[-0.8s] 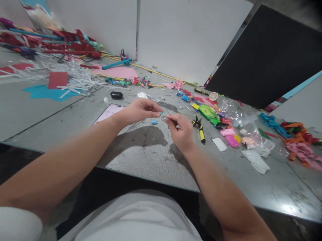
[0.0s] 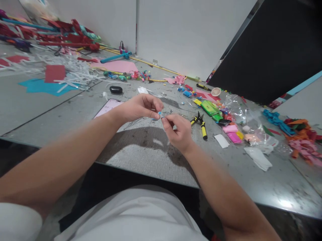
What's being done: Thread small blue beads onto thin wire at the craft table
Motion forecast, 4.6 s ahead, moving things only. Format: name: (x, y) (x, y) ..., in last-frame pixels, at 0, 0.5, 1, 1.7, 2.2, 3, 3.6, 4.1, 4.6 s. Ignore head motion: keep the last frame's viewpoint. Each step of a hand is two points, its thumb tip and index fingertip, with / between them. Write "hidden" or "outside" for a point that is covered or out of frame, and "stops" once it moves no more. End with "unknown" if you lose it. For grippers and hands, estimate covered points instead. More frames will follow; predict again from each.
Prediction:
small blue bead: (160, 114) (159, 116) (159, 117) (160, 118) (162, 118) (163, 118) (161, 125) (159, 131) (159, 131)
left hand: (163, 120)/(157, 114) (161, 124)/(154, 115) (161, 126)/(155, 117) (161, 126)/(157, 119) (162, 123)/(161, 119) (163, 120)/(163, 122) (157, 128)/(157, 127) (156, 120)/(156, 118) (162, 120)/(163, 118)
right hand: (164, 120)/(163, 125) (162, 121)/(161, 127) (161, 122)/(161, 128) (161, 122)/(162, 129) (161, 122)/(163, 130) (160, 122)/(165, 129) (173, 109)/(170, 119) (164, 117)/(165, 121) (163, 119)/(162, 121)

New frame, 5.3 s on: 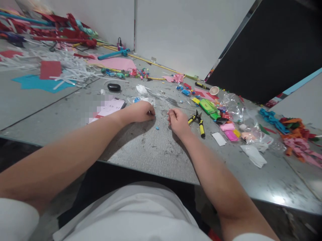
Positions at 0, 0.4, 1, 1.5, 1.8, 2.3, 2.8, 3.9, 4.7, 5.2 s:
small blue bead: (157, 129) (157, 129) (157, 129) (157, 129) (157, 129) (157, 129) (157, 129) hidden hidden (162, 112)
left hand: (153, 117)/(154, 117) (155, 112)/(154, 111) (159, 113)/(158, 115) (163, 116)/(161, 118) (162, 118)/(162, 120) (161, 117)/(161, 119) (158, 117)/(159, 120) (156, 125)/(154, 125) (158, 127)/(161, 126) (162, 117)/(164, 114)
right hand: (169, 109)/(169, 116) (162, 114)/(164, 119) (164, 111)/(161, 113) (166, 109)/(161, 113) (159, 115)/(158, 117) (160, 115)/(158, 115) (161, 116)/(158, 117) (159, 121)/(159, 122) (160, 115)/(160, 118) (173, 113)/(165, 115)

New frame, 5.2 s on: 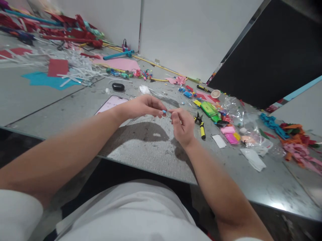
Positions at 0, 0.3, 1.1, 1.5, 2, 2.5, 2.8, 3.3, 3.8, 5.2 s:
small blue bead: (164, 112) (163, 110) (162, 104) (162, 108) (162, 108) (163, 112) (162, 114) stops
left hand: (164, 117)/(166, 114) (163, 115)/(165, 111) (164, 111)/(163, 106) (163, 116)/(163, 109) (163, 115)/(166, 110) (161, 118)/(163, 113) (161, 118)/(163, 114) stops
right hand: (175, 113)/(167, 115) (171, 116)/(164, 112) (165, 119)/(158, 107) (167, 115)/(162, 114) (166, 114)/(164, 117) (164, 116)/(166, 123) (162, 119)/(163, 125) (162, 118)/(164, 125) (162, 118)/(164, 126) (161, 118)/(168, 128)

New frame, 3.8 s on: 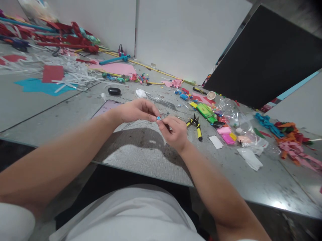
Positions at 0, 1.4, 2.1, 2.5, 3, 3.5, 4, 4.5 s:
small blue bead: (158, 118) (158, 120) (156, 121) (156, 123) (156, 122) (153, 126) (151, 129) (151, 129)
oblong blue bead piece: hidden hidden hidden hidden hidden hidden (151, 119) (159, 118)
left hand: (158, 122)/(159, 119) (156, 123)/(159, 120) (155, 126)/(157, 124) (156, 127)/(156, 128) (158, 125)/(158, 126) (152, 130)/(153, 126) (152, 115)/(155, 115) (161, 116)/(160, 118)
right hand: (159, 122)/(161, 129) (157, 122)/(164, 132) (154, 125)/(161, 132) (154, 127)/(160, 132) (154, 126)/(161, 132) (170, 111)/(171, 122) (164, 116)/(166, 122) (161, 119)/(160, 121)

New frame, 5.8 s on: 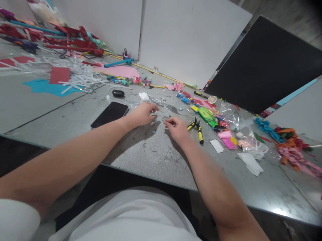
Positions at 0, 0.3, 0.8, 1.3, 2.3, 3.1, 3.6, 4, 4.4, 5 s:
left hand: (156, 116)/(158, 112) (159, 115)/(160, 110) (159, 116)/(159, 118) (160, 118)/(161, 120) (162, 123)/(159, 126) (160, 130)/(156, 131) (159, 124)/(158, 126) (160, 125)/(155, 126) (160, 124)/(155, 126) (157, 130)/(158, 129)
right hand: (164, 122)/(164, 123) (166, 120)/(163, 119) (162, 120)/(162, 121) (163, 119)/(162, 120) (162, 120)/(158, 121) (157, 129)/(162, 128) (163, 120)/(162, 122) (160, 123)/(158, 121) (162, 121)/(160, 124) (165, 117)/(166, 116)

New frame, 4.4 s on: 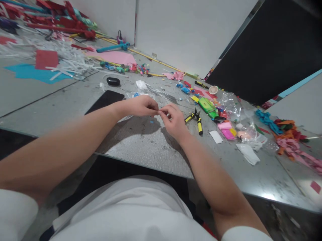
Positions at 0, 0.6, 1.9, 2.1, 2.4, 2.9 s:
small blue bead: (151, 122) hidden (158, 104) (159, 105) stops
left hand: (157, 114)/(153, 117) (155, 121)/(155, 120) (159, 107)/(160, 105) (159, 109)/(160, 106) stops
right hand: (159, 111)/(158, 114) (163, 106)/(163, 106) stops

